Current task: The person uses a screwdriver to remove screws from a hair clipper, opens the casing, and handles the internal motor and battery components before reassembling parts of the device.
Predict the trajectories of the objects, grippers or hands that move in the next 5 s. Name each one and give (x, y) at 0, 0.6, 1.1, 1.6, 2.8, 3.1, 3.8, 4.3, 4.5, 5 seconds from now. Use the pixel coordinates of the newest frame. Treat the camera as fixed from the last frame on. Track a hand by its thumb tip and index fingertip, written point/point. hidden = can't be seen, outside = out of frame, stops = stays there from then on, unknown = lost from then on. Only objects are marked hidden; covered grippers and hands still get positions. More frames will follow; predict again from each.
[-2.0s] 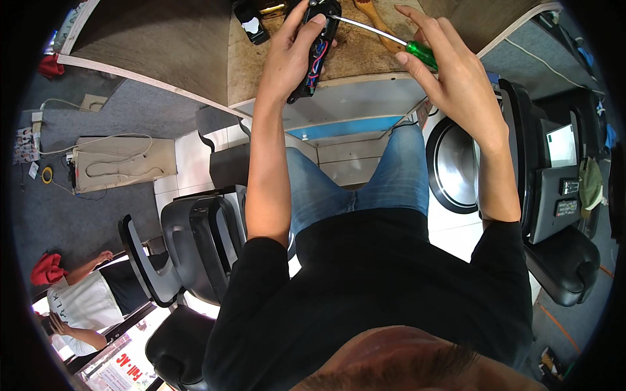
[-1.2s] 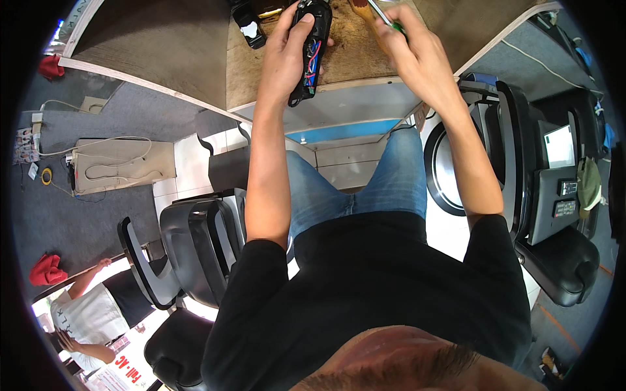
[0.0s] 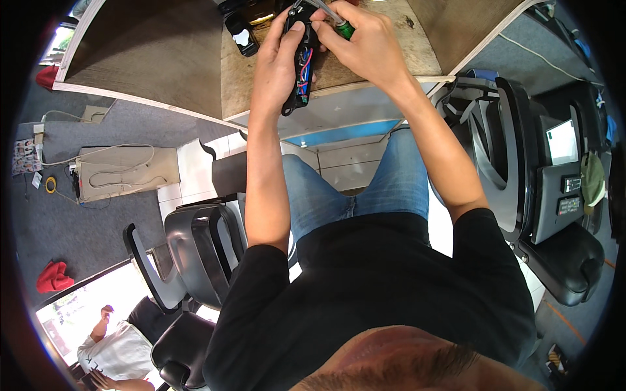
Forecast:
black hair clipper body: (302, 59) (302, 59) (302, 59) (304, 60) (303, 59) (304, 59) (287, 53) (299, 55) (300, 58) (301, 60)
green-handled screwdriver: (341, 24) (337, 25) (339, 25) (339, 24) (339, 23) (338, 26) (356, 22) (361, 22) (348, 32) (338, 41)
black plastic motor cover: (307, 29) (307, 29) (307, 28) (310, 25) (309, 25) (310, 25) (285, 22) (303, 21) (309, 24) (309, 25)
blue cylindrical battery: (306, 70) (306, 69) (307, 69) (308, 72) (307, 71) (308, 71) (294, 63) (303, 68) stops
left hand: (297, 28)/(297, 15) (299, 29)/(299, 16) (299, 29)/(300, 15) (303, 29)/(304, 15) (302, 30)/(303, 14) (301, 28)/(302, 14) (265, 25)/(295, 28) (289, 23)/(304, 18) (294, 24)/(306, 22) (294, 30)/(306, 26)
right hand: (315, 26)/(322, 18) (314, 28)/(324, 20) (314, 30)/(325, 22) (318, 33)/(327, 24) (318, 31)/(326, 21) (316, 31)/(326, 22) (347, 26)/(361, 21) (325, 25)/(333, 9) (314, 44)/(320, 10) (317, 50)/(317, 19)

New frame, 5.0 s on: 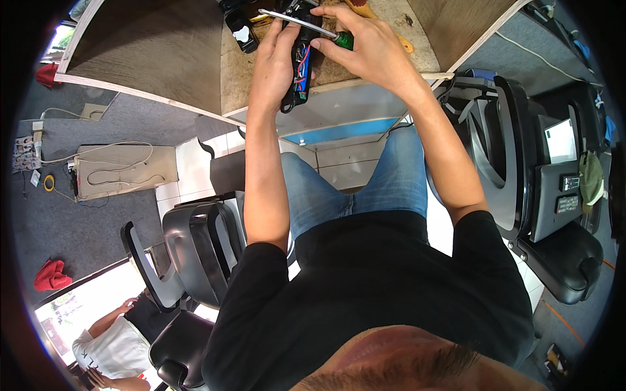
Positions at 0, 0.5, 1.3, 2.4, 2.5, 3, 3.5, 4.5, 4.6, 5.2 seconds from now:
green-handled screwdriver: (338, 38) (338, 38) (338, 34) (335, 42) (335, 42) (335, 43) (343, 36) (349, 22) (344, 25) (341, 40)
black plastic motor cover: (309, 22) (310, 21) (312, 20) (314, 24) (314, 24) (316, 26) (325, 17) (326, 28) stops
small silver motor: hidden hidden hidden hidden hidden (305, 29) (302, 30) (294, 27) (293, 28) (305, 34)
left hand: (295, 26)/(307, 23) (295, 26)/(308, 25) (304, 26)/(310, 19) (301, 22)/(309, 20) (301, 22)/(309, 20) (299, 22)/(308, 23) (284, 22)/(302, 25) (273, 23)/(296, 21) (273, 23)/(295, 20) (286, 28)/(301, 23)
right hand: (317, 47)/(318, 16) (320, 44)/(324, 19) (316, 44)/(333, 17) (314, 49)/(327, 17) (314, 49)/(327, 17) (316, 49)/(328, 17) (320, 38)/(339, 11) (325, 30)/(344, 17) (320, 29)/(334, 7) (313, 50)/(312, 19)

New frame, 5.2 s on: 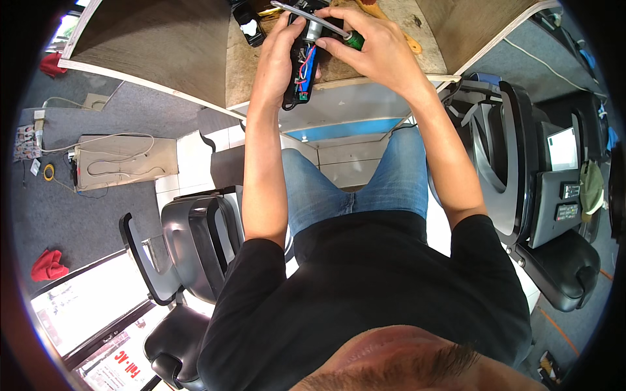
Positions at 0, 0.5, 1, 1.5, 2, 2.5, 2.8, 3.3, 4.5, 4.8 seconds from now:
green-handled screwdriver: (349, 37) (342, 42) (343, 45) (356, 29) (344, 29) (338, 31) (343, 32) (338, 37) (335, 47) (337, 50)
small silver motor: (313, 30) (315, 27) (318, 27) (320, 29) (319, 24) (310, 24) (298, 21) (299, 21) (316, 28) (319, 29)
left hand: (294, 23)/(309, 19) (298, 21)/(311, 22) (301, 19)/(314, 24) (302, 22)/(311, 12) (303, 22)/(304, 5) (291, 17)/(308, 15) (275, 19)/(297, 26) (276, 20)/(298, 22) (302, 19)/(317, 28) (304, 21)/(316, 27)
right hand: (321, 46)/(321, 16) (324, 47)/(325, 16) (326, 47)/(334, 21) (322, 32)/(337, 28) (315, 38)/(328, 46) (315, 44)/(319, 51) (318, 49)/(312, 40) (319, 47)/(314, 36) (319, 57)/(329, 43) (316, 67)/(333, 47)

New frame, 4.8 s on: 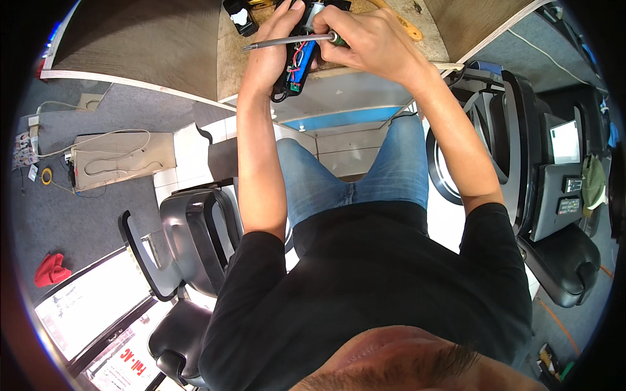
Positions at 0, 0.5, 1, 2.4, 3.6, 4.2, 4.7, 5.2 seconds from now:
green-handled screwdriver: (333, 37) (336, 38) (336, 30) (334, 22) (342, 24) (339, 30) (351, 19) (343, 23)
blue cylindrical battery: (304, 62) (307, 62) (305, 54) (306, 55) (303, 51) (308, 56) (336, 40) (327, 43)
small silver motor: (313, 16) (314, 16) (301, 10) (305, 12) (298, 10) (300, 12) hidden hidden
left hand: (296, 8)/(309, 14) (295, 6)/(311, 14) (278, 4)/(301, 10) (287, 5)/(304, 8) (273, 6)/(292, 5) (270, 4)/(289, 3) (270, 1)/(304, 11) (256, 2)/(298, 11)
right hand: (311, 55)/(327, 34) (314, 55)/(332, 33) (313, 38)/(322, 20) (310, 36)/(318, 38) (309, 37)/(316, 31) (300, 45)/(312, 38) (318, 13)/(319, 22) (314, 23)/(312, 24)

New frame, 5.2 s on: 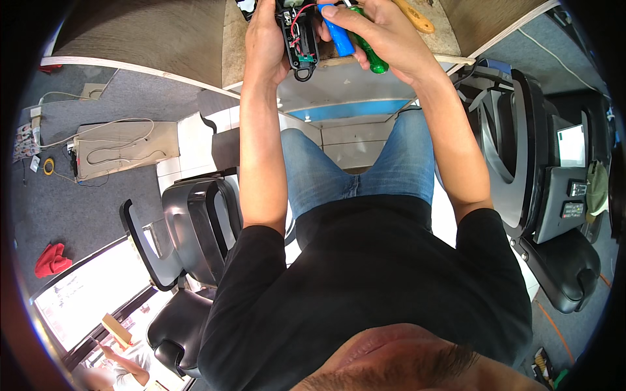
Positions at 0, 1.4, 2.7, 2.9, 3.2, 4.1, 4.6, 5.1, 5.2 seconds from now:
green-handled screwdriver: (353, 12) outside (338, 1) (339, 1) outside (349, 14) (348, 12) (349, 12) (352, 7)
small silver motor: hidden outside (316, 1) (316, 2) outside outside outside outside (308, 1)
left hand: outside outside outside outside outside outside outside/(315, 5) outside/(303, 4) outside/(302, 3)
right hand: (324, 11)/(321, 12) (332, 2)/(342, 9) (323, 10)/outside (325, 10)/outside (328, 2)/outside (319, 15)/outside (323, 16)/outside stops

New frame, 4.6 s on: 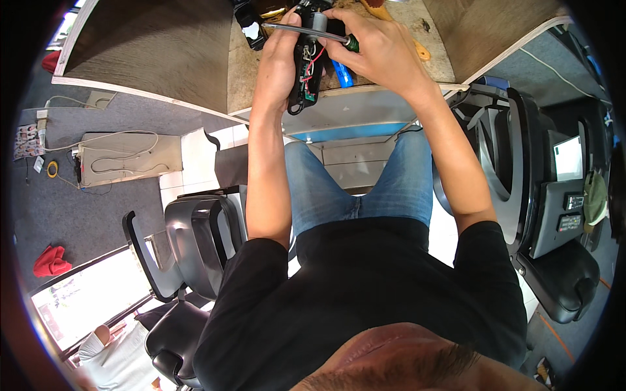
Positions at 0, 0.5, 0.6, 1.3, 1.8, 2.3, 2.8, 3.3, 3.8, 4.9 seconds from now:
green-handled screwdriver: (348, 41) (349, 40) (352, 36) (349, 40) (347, 39) (356, 31) (354, 33) (347, 41) (347, 42) (353, 40)
left hand: (290, 16)/(317, 32) (283, 20)/(306, 30) (281, 20)/(304, 29) (286, 22)/(308, 25) (281, 24)/(303, 24) (285, 20)/(308, 23) (292, 19)/(311, 19) (289, 19)/(309, 26) (288, 18)/(310, 26) (278, 21)/(299, 19)
right hand: (324, 46)/(331, 18) (328, 43)/(336, 19) (329, 40)/(335, 18) (321, 45)/(326, 17) (322, 44)/(328, 17) (328, 39)/(330, 17) (328, 40)/(324, 10) (332, 46)/(320, 7) (331, 49)/(325, 7) (338, 48)/(330, 9)

